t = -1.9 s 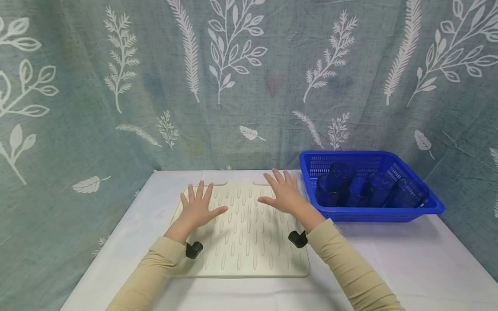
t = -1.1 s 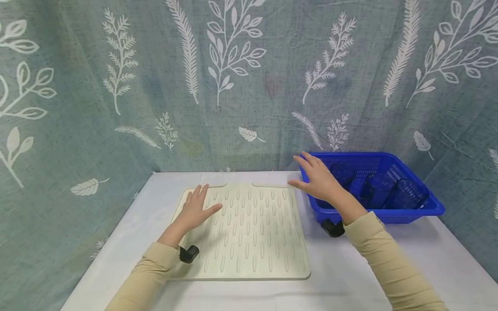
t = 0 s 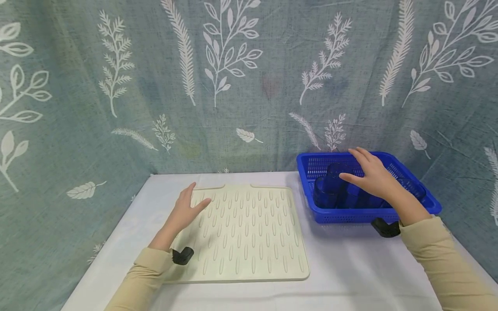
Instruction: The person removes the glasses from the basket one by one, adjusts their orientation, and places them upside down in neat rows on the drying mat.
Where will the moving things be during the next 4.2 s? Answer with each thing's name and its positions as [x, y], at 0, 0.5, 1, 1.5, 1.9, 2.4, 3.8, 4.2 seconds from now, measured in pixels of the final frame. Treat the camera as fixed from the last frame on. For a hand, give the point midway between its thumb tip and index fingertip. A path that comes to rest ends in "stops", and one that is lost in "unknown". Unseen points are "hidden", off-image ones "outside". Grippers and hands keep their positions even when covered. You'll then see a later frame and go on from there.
left hand: [193, 190] [191, 190] [189, 190] [188, 191] [186, 191] [184, 191] stops
right hand: [334, 162] [356, 167] [375, 171] [388, 176] [393, 178] [400, 180] [403, 187] [402, 189]

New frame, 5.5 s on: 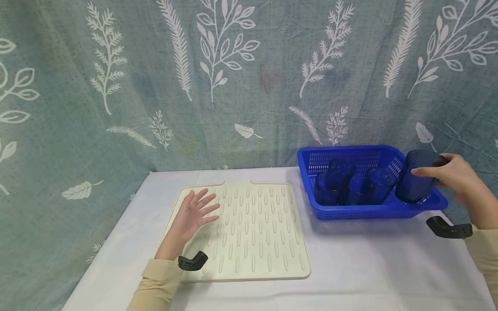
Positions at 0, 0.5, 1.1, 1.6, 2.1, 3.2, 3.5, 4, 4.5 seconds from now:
translucent blue glass: [416, 176] [401, 170] [380, 162] [350, 165] [326, 170] [296, 186] [290, 188] [282, 193] [278, 193]
left hand: [192, 189] [203, 191] [213, 193] [223, 193] [228, 192] [238, 191] [238, 192] [242, 193] [246, 196]

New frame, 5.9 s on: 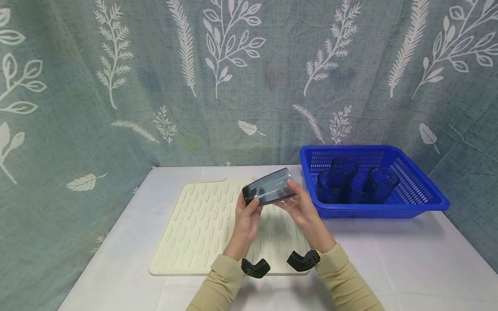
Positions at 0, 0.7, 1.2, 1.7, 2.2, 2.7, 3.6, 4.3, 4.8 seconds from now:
translucent blue glass: [268, 187] [263, 188] [258, 186] [250, 187] [240, 191] [227, 192] [204, 191] [193, 190] [191, 190]
left hand: [247, 192] [239, 190] [233, 187] [226, 184] [220, 182] [211, 180] [193, 177] [184, 177] [182, 177]
right hand: [277, 180] [273, 182] [273, 182] [279, 184] [278, 185] [274, 187] [266, 198] unknown

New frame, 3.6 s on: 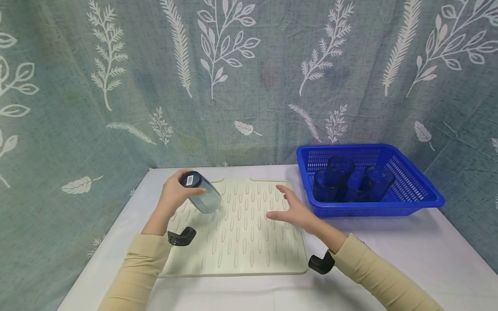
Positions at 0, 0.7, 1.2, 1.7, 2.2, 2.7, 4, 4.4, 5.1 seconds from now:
translucent blue glass: [201, 192] [190, 191] [188, 191] [190, 190] stops
left hand: [189, 178] [180, 178] [178, 178] [180, 177] [181, 175] stops

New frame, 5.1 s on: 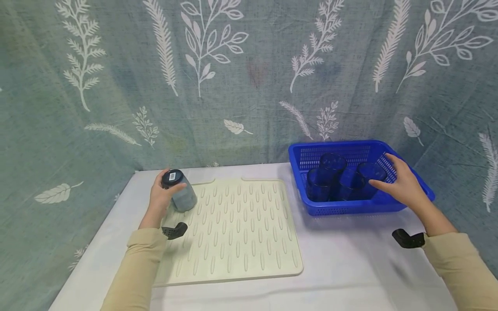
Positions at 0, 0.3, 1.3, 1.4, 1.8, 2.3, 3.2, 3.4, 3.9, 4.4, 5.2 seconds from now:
translucent blue glass: [368, 180] [368, 180] [368, 180] [368, 180] [369, 180] [370, 181] [370, 181] [370, 181] [371, 180] [377, 177] [391, 162]
right hand: [368, 165] [369, 167] [364, 169] [364, 170] [363, 173] [363, 172] [360, 175] [360, 175] [360, 175] [369, 168] [392, 150]

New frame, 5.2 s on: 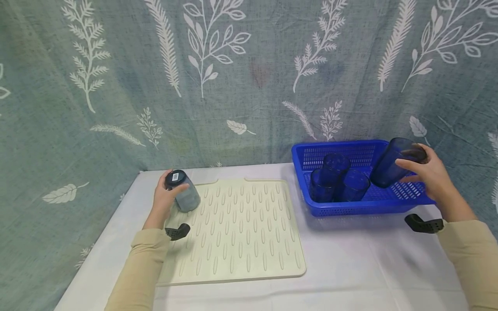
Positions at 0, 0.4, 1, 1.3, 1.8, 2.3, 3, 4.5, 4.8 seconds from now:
translucent blue glass: [395, 162] [397, 160] [389, 158] [386, 158] [378, 159] [362, 158] [337, 161] [292, 173] [283, 176]
left hand: [170, 176] [170, 175] [169, 175] [164, 170] [164, 159] [175, 158] [194, 164] [219, 178] [227, 180]
right hand: [397, 150] [397, 146] [394, 144] [392, 144] [382, 146] [367, 145] [344, 148] [298, 162] [290, 165]

